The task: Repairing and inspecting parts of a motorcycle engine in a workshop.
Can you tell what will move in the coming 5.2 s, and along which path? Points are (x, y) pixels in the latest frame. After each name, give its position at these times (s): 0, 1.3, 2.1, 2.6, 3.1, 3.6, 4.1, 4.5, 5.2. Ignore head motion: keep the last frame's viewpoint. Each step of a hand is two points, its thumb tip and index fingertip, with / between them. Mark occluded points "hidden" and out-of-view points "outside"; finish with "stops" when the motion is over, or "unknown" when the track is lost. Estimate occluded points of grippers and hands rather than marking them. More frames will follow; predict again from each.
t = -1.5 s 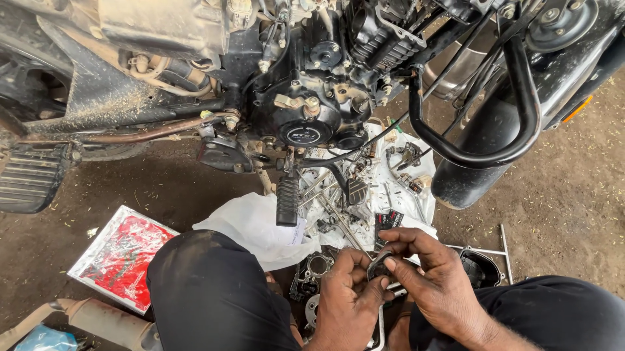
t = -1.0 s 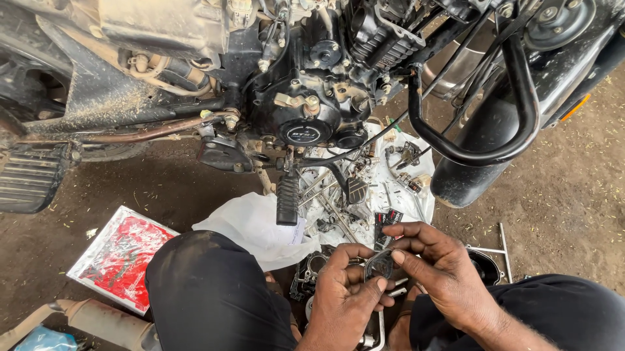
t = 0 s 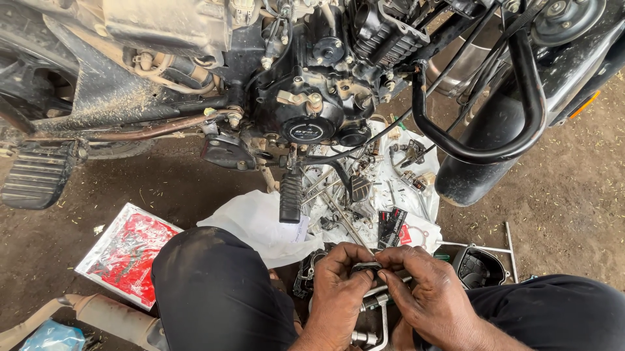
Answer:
small dark oval flange with centre hole: (366, 267) (375, 266) (379, 270) (370, 266) (368, 267) (367, 268) (375, 276) (377, 281) (379, 277)
left hand: (371, 273)/(374, 262) (374, 269)/(380, 259) (369, 270)/(378, 256) (373, 273)/(376, 265) (371, 271)/(374, 264) (369, 272)/(374, 264) (382, 282)/(383, 274) (379, 271)/(377, 279) (376, 277)/(379, 263)
right hand: (384, 278)/(379, 256) (384, 273)/(381, 250) (393, 263)/(389, 243) (386, 274)/(383, 254) (384, 276)/(383, 258) (384, 278)/(383, 260) (394, 284)/(394, 265) (389, 281)/(391, 261) (390, 273)/(384, 261)

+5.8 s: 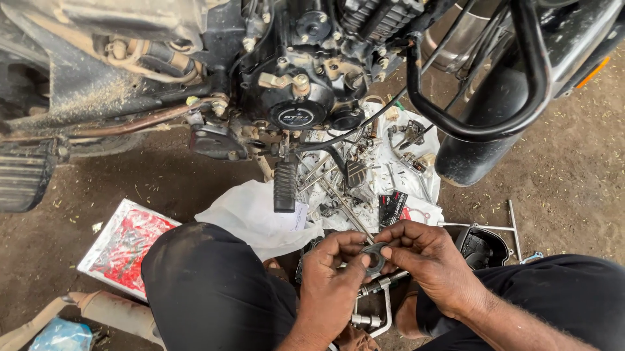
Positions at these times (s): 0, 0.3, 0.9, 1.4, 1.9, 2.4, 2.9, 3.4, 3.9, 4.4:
small dark oval flange with centre hole: (372, 257) (372, 248) (374, 241) (373, 241) (377, 242) (378, 243) (378, 248) (378, 251) (375, 245) (371, 247)
left hand: (369, 258)/(369, 240) (367, 256)/(369, 243) (375, 263)/(370, 236) (376, 261)/(370, 232) (380, 264)/(372, 235) (379, 260)/(372, 228) (377, 267)/(375, 241) (377, 270)/(367, 262) (375, 261)/(370, 245) (379, 260)/(364, 242)
right hand: (385, 250)/(377, 244) (387, 247)/(384, 230) (382, 251)/(384, 238) (385, 251)/(389, 242) (386, 250)/(386, 244) (394, 233)/(385, 224) (387, 239)/(377, 231) (385, 242)/(375, 238) (384, 253)/(377, 230) (388, 245)/(381, 229)

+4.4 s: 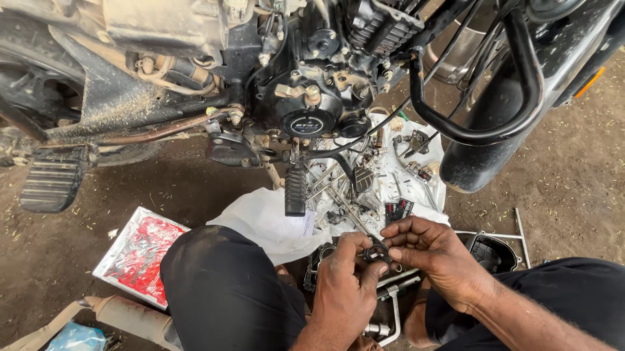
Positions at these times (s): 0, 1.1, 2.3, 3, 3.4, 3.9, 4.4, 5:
small dark oval flange with centre hole: (376, 253) (379, 257) (374, 250) (378, 248) (379, 251) (377, 264) (342, 251) (318, 257)
left hand: (384, 266)/(369, 248) (390, 280)/(371, 267) (378, 267)/(374, 234) (375, 261)/(373, 239) (381, 269)/(379, 242) (384, 284)/(376, 257) (358, 271)/(345, 228) (322, 264)/(318, 253)
right hand: (393, 252)/(386, 236) (387, 257)/(383, 243) (386, 259)/(382, 245) (393, 251)/(395, 236) (397, 245)/(390, 236) (387, 258)/(383, 250) (407, 236)/(397, 224) (361, 280)/(358, 269)

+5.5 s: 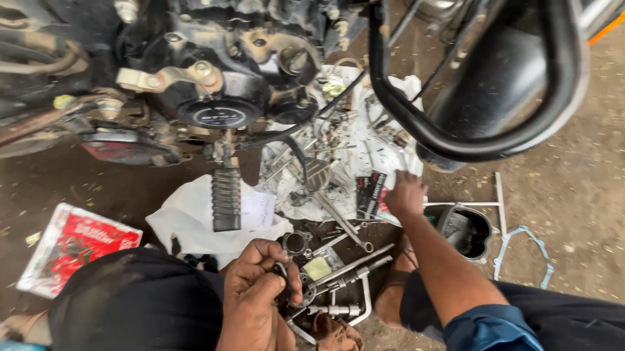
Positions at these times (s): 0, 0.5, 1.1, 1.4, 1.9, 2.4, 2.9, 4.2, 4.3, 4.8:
small dark oval flange with centre hole: (280, 272) (252, 267) (225, 263) (239, 260) (269, 275) (266, 280) (292, 262) (295, 255) (299, 252) (300, 245)
metal cylinder head gasket: hidden hidden hidden hidden (403, 231) (351, 243) (376, 230) (368, 238) (366, 241) (352, 275)
left hand: (281, 279)/(280, 260) (258, 278)/(255, 256) (236, 272)/(225, 246) (252, 274)/(236, 231) (277, 300)/(258, 235) (258, 272)/(251, 268) (299, 264)/(309, 252) (300, 266)/(303, 234) (305, 266)/(302, 232) (291, 260)/(302, 244)
right hand: (388, 191)/(397, 171) (310, 204)/(309, 198) (304, 235)/(310, 226) (367, 255)/(357, 251) (360, 281)/(374, 270) (321, 270)/(319, 266) (337, 251)/(341, 248) (328, 257)/(334, 242) (327, 259)/(335, 243) (311, 271)/(313, 260)

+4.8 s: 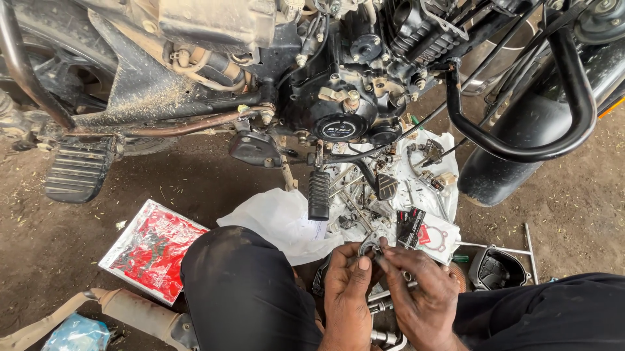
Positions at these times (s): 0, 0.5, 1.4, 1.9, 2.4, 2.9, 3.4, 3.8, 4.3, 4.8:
small dark oval flange with centre hole: (369, 250) (374, 252) (377, 262) (375, 262) (369, 256) (370, 256) (372, 262) (363, 257) (357, 254) (371, 260)
metal cylinder head gasket: (422, 268) (429, 275) (433, 227) (431, 232) (430, 235) (417, 252) (419, 220) (418, 229) hidden hidden
left hand: (364, 259)/(368, 251) (371, 261)/(375, 239) (375, 263)/(387, 250) (373, 258)/(388, 255) (371, 260)/(379, 245) (374, 263)/(384, 252) (373, 263)/(385, 253) (364, 253)/(373, 246) (355, 249)/(361, 236) (373, 277)/(372, 238)
right hand: (386, 265)/(390, 255) (394, 265)/(398, 262) (404, 253)/(407, 250) (402, 258)/(404, 254) (399, 256)/(400, 250) (389, 261)/(392, 255) (389, 248)/(396, 247) (385, 253)/(388, 252) (399, 257)/(423, 226) (381, 259)/(383, 255)

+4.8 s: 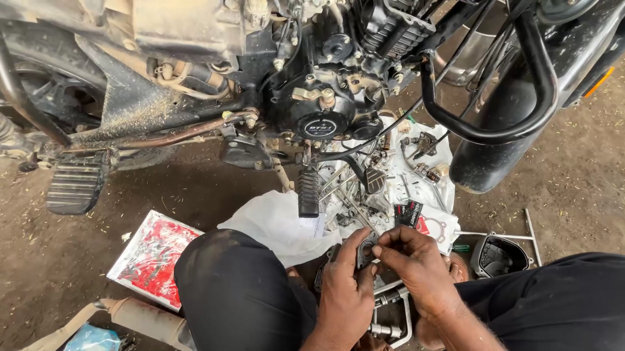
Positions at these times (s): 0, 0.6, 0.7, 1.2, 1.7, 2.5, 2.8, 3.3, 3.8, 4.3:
small dark oval flange with centre hole: (366, 251) (361, 245) (364, 246) (373, 259) (372, 262) (372, 257) stops
left hand: (369, 268)/(366, 229) (366, 259)/(358, 225) (367, 261)/(357, 225) (376, 276)/(376, 242) (379, 276)/(378, 247) (373, 277)/(377, 245) (371, 274)/(376, 239) (371, 274)/(377, 239) (371, 263)/(378, 240) (364, 259)/(377, 242)
right hand: (377, 249)/(379, 245) (384, 253)/(383, 242) (386, 256)/(379, 243) (384, 277)/(381, 265) (385, 277)/(381, 267) (396, 251)/(391, 255) (390, 252)/(385, 258) (388, 254)/(386, 255) (385, 254)/(389, 248) (385, 254)/(390, 245)

